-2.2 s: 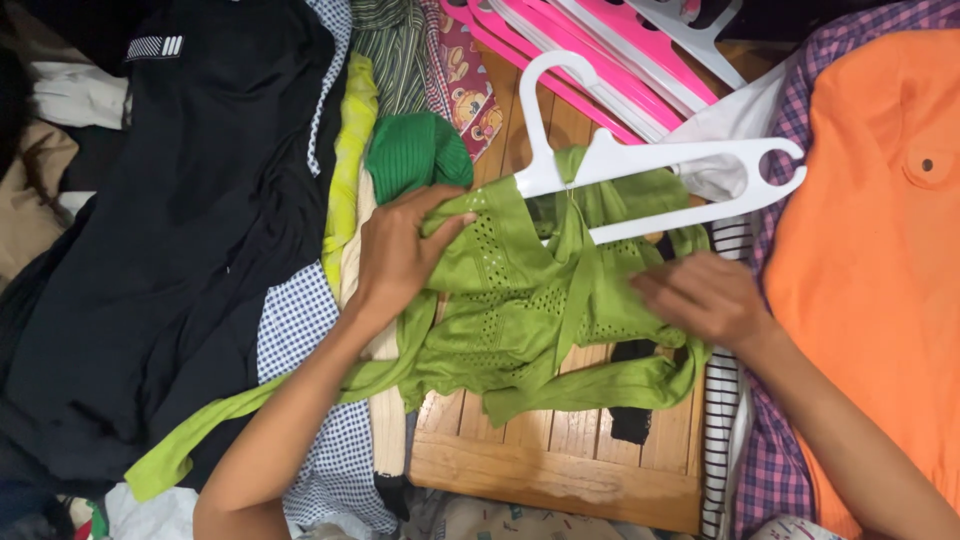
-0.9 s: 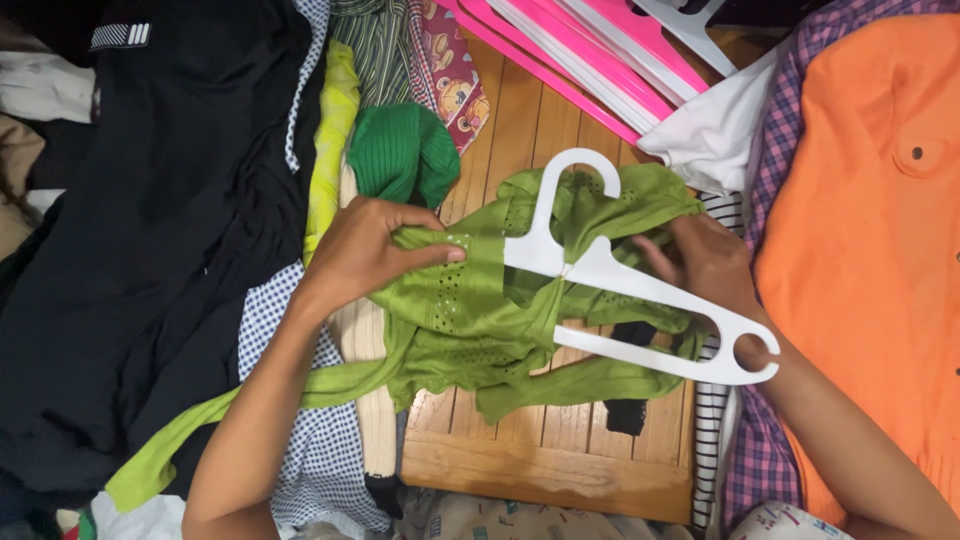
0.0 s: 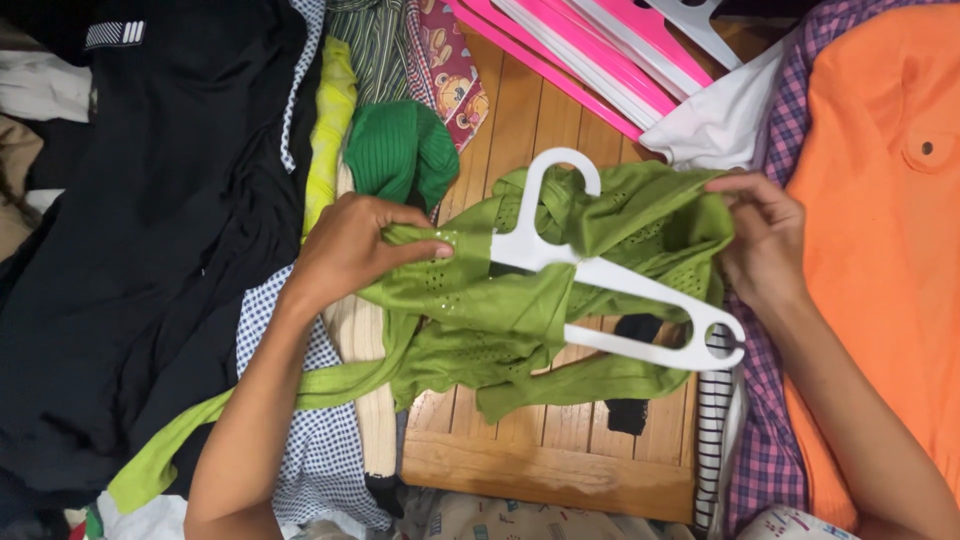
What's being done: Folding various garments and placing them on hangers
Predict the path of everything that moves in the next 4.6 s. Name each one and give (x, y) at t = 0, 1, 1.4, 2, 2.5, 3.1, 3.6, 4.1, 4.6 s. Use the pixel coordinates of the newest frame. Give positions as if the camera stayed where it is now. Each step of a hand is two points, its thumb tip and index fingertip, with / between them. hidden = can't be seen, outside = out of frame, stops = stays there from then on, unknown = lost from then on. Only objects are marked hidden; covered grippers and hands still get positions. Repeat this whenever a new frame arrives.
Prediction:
green knit cardigan: (525, 300) (555, 271) (555, 270) (551, 253) (551, 253) (548, 264) (548, 272) (561, 287) (561, 286)
white plastic hanger: (547, 270) (510, 176) (493, 165) (482, 103) (522, 127) (553, 237) (545, 225) (556, 206) (571, 200)
left hand: (450, 254)/(441, 246) (404, 198)/(381, 187) (400, 190)/(373, 183) (380, 157)/(359, 160) (404, 172)/(381, 176) (428, 194)/(418, 235) (404, 180)/(404, 201) (430, 211)/(391, 194) (446, 215)/(421, 198)
right hand: (722, 213)/(712, 189) (839, 217)/(830, 230) (773, 289)/(795, 321) (662, 395)/(681, 429) (616, 381)/(573, 375) (733, 219)/(710, 207) (713, 233)/(711, 230) (856, 204)/(854, 206) (747, 214)/(771, 168)

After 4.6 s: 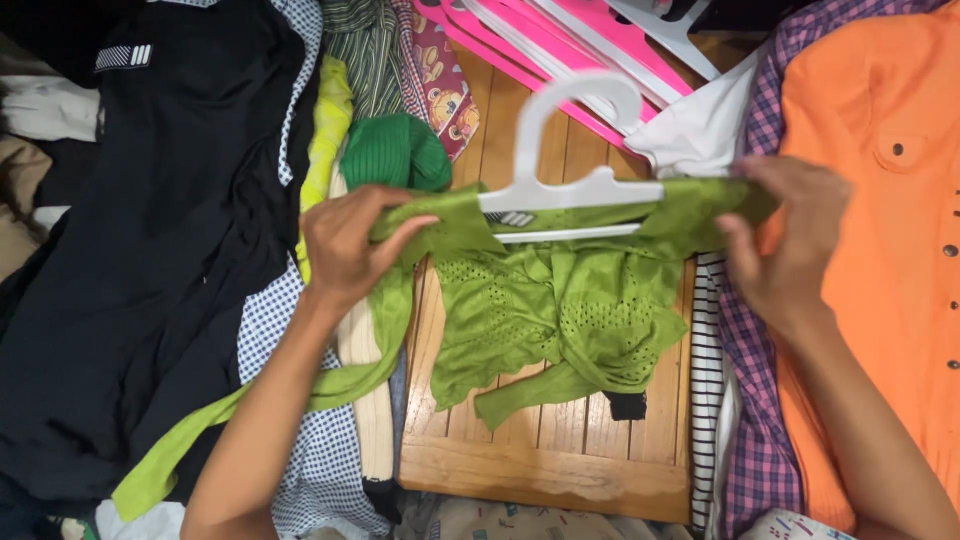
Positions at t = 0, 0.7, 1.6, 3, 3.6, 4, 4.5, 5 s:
green knit cardigan: (547, 285) (543, 276) (545, 288) (518, 206) (521, 205) (534, 207) (490, 219) (490, 230)
white plastic hanger: (555, 202) (592, 194) (580, 212) (420, 50) (426, 59) (428, 61) (443, 75) (441, 97)
left hand: (436, 219)/(413, 204) (379, 190)/(375, 162) (449, 219)/(438, 193) (307, 147)/(311, 147) (320, 148)/(317, 144) (323, 148)/(323, 143) (333, 159)/(331, 151) (341, 170)/(336, 163)
right hand: (723, 212)/(744, 168) (709, 204)/(726, 194) (701, 211)/(734, 202) (658, 294)/(651, 273) (681, 293)/(723, 304) (790, 207)/(787, 159) (543, 356)/(515, 306) (518, 319)/(503, 304)

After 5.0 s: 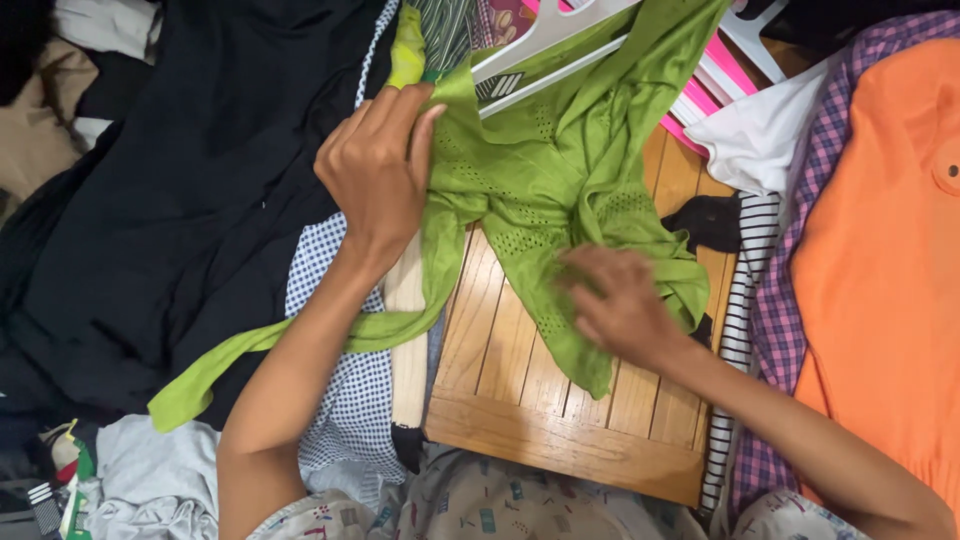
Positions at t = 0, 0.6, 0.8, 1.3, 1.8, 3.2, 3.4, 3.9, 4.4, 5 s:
green knit cardigan: (562, 187) (558, 191) (552, 189) (554, 181) (564, 186) (589, 225) (594, 217) (815, 285) outside outside
white plastic hanger: (555, 37) (553, 32) (547, 26) (526, 19) (558, 28) (602, 77) (591, 56) (703, 112) outside outside
left hand: (441, 99)/(434, 93) (432, 97)/(427, 99) (430, 91)/(420, 89) (404, 68)/(395, 76) (424, 88)/(413, 88) (450, 114)/(428, 104) (447, 112)/(419, 96) (520, 170)/(484, 142) (950, 223)/(893, 204) outside
right hand: (566, 284)/(549, 270) (503, 341)/(492, 340) (535, 355)/(517, 315) (679, 333)/(668, 342) (617, 367)/(633, 366) (622, 357)/(617, 313) (644, 401)/(654, 294) outside outside outside

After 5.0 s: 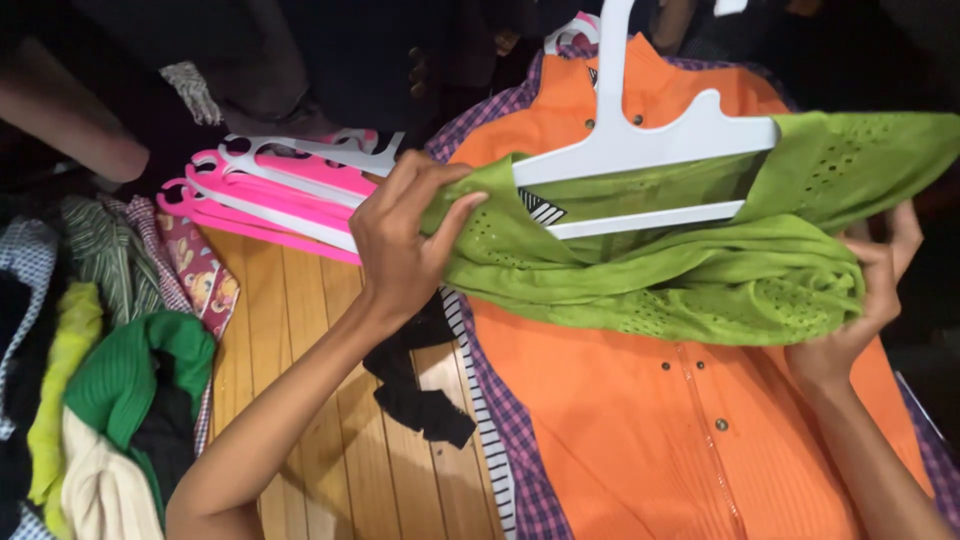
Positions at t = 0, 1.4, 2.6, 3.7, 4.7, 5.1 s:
green knit cardigan: (690, 262) (622, 166) (621, 259) (644, 324) (662, 315) (668, 330)
white plastic hanger: (638, 165) (604, 74) (692, 264) stops
left hand: (482, 189)/(469, 172) (507, 146)/(497, 109) (586, 403)/(583, 383) (565, 481)/(540, 475) (557, 444)/(542, 366) (568, 463)/(570, 397)
right hand: (820, 244)/(823, 251) (701, 143)/(721, 129) (682, 360)/(701, 357) (892, 397)/(888, 402) outside (874, 413)/(931, 399)

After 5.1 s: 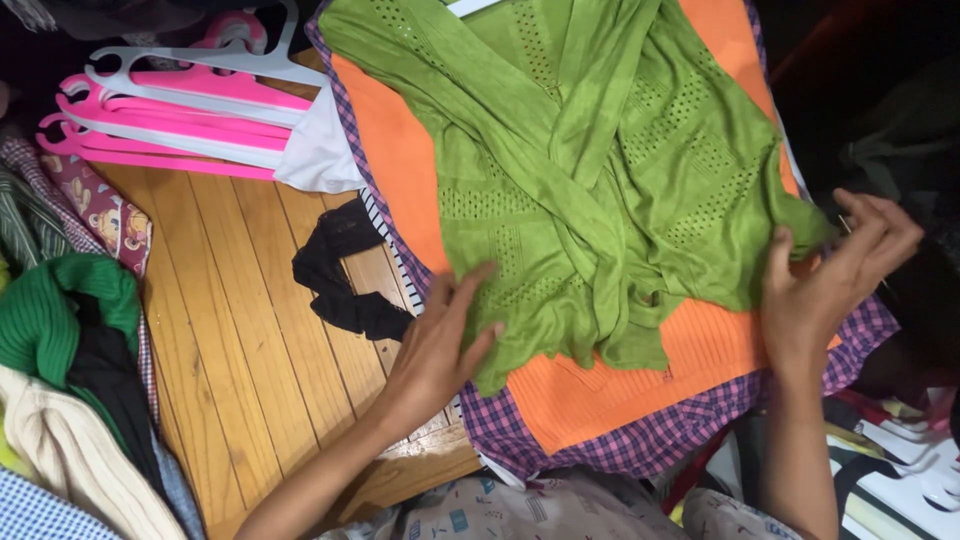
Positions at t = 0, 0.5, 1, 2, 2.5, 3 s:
green knit cardigan: (585, 180) (589, 174) (584, 171) (578, 167) (572, 172) (568, 165)
left hand: (498, 325)/(494, 263) (575, 324)/(561, 275) (576, 283)/(553, 297) (566, 300)/(565, 293) (576, 358)/(549, 342) (592, 366)/(596, 335)
right hand: (789, 232)/(838, 203) (617, 316)/(632, 307) (670, 308)/(640, 296) (681, 275)/(665, 277) (759, 239)/(768, 223) (797, 251)/(776, 216)

